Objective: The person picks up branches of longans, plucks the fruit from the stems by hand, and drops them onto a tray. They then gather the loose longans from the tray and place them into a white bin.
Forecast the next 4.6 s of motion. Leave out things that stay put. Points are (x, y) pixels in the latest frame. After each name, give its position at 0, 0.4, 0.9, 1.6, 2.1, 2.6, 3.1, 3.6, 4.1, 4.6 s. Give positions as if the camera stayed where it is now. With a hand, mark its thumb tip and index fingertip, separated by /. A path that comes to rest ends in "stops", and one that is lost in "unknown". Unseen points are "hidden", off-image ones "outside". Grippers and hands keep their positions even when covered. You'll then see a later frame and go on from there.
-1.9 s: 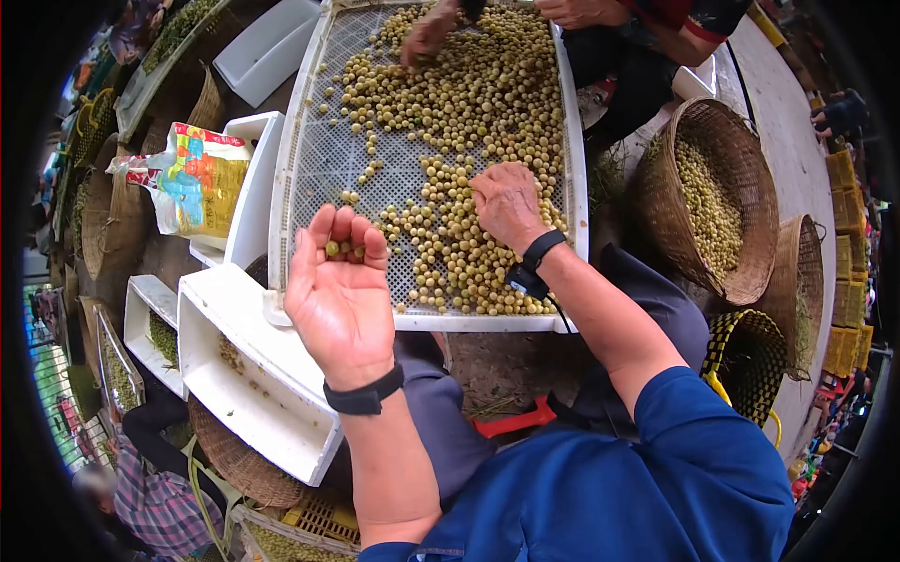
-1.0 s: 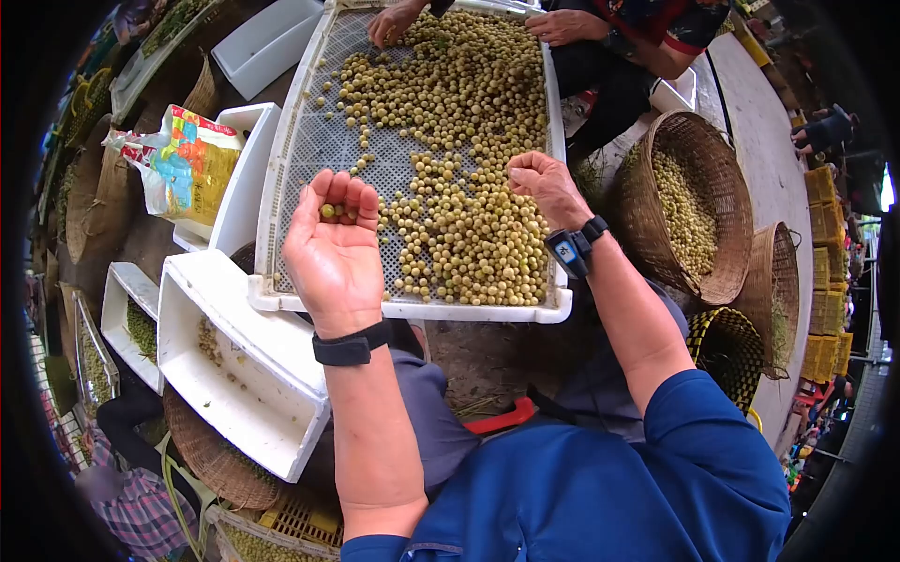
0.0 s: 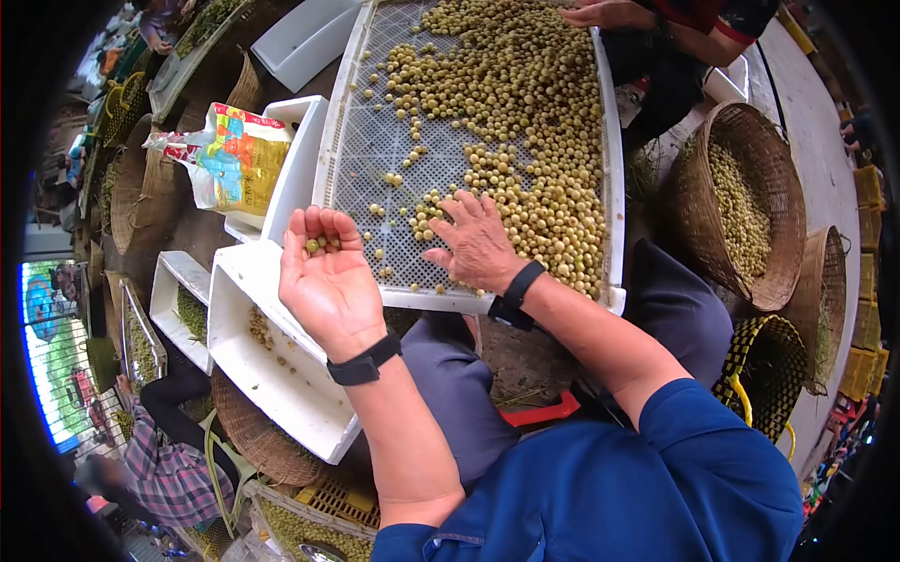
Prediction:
white foam bin with fruit scraps: (281, 351) (281, 351) (281, 351) (281, 351) (281, 351) (281, 351) (285, 380) (238, 391) (305, 388) (322, 381)
small handful of greenish longans: (322, 246) (333, 236) (361, 221) (507, 209) hidden hidden hidden hidden hidden hidden
thin green longan stem: hidden hidden hidden (691, 183) (665, 193) (691, 251) (696, 248) (688, 243) stops
left hand: (287, 233)/(301, 213) (297, 225)/(312, 205) (329, 199)/(343, 179) (454, 167)/(509, 163) (398, 320)/(409, 309) (354, 357)/(341, 349) (332, 454)/(317, 443) (291, 482)/(281, 472) (367, 445)/(353, 437) (386, 434)/(368, 420)
right hand: (432, 255)/(437, 225) (416, 246)/(426, 211) (582, 216)/(573, 213) (724, 211)/(718, 202) (697, 213)/(691, 201) (725, 270)/(719, 257) (721, 269)/(715, 257) (718, 262)/(712, 250) (713, 267)/(706, 254) (709, 270)/(703, 260)

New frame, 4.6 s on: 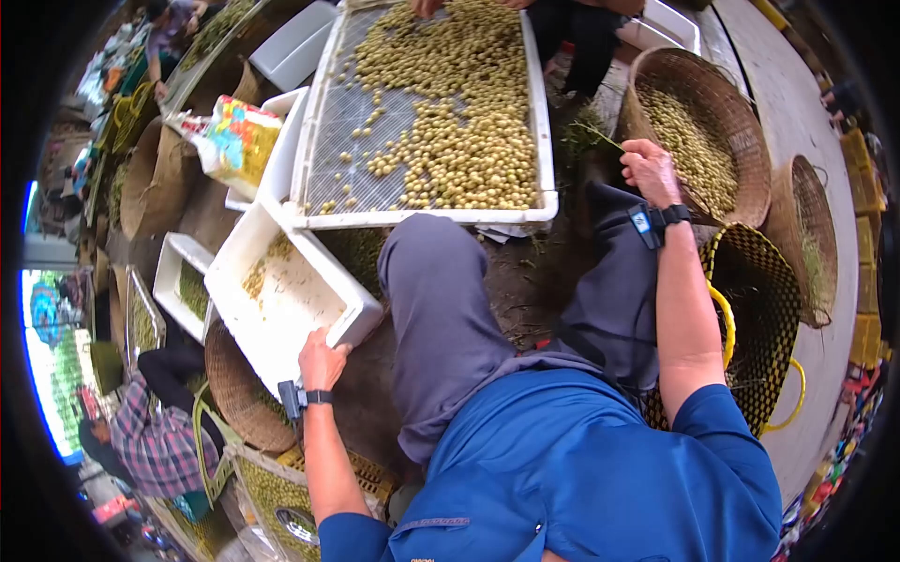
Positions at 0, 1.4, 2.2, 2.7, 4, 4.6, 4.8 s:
white foam bin with fruit scraps: (291, 292) (272, 280) stops
left hand: (344, 346)/(329, 332) (390, 75)/(388, 76) (379, 77)/(378, 79) (374, 76)/(373, 79) (493, 105)/(496, 103) (447, 125)/(454, 113) (450, 126)/(449, 109)
right hand: (628, 154)/(621, 148) (518, 165)/(522, 167) (476, 157)/(477, 158) (483, 149)/(480, 147) (505, 98)/(504, 109) (583, 91)/(581, 91) (596, 108)/(596, 92)

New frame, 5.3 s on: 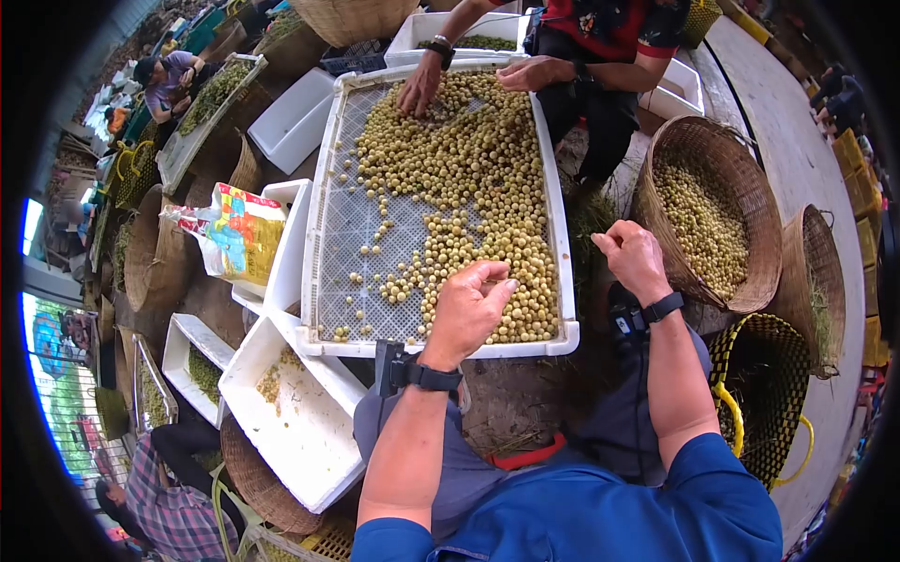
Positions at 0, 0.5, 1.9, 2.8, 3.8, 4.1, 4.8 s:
left hand: (511, 282)/(509, 271) (493, 258)/(523, 272) (407, 192)/(410, 195) (409, 190)/(403, 183) (407, 194)/(404, 190) (412, 193)/(407, 189) (348, 215)/(350, 211)
right hand: (603, 239)/(610, 243) (528, 290)/(530, 273) (690, 413)/(690, 429) (689, 412)/(689, 429) (690, 412)/(690, 429) (691, 412)/(690, 429) (643, 360)/(634, 351)

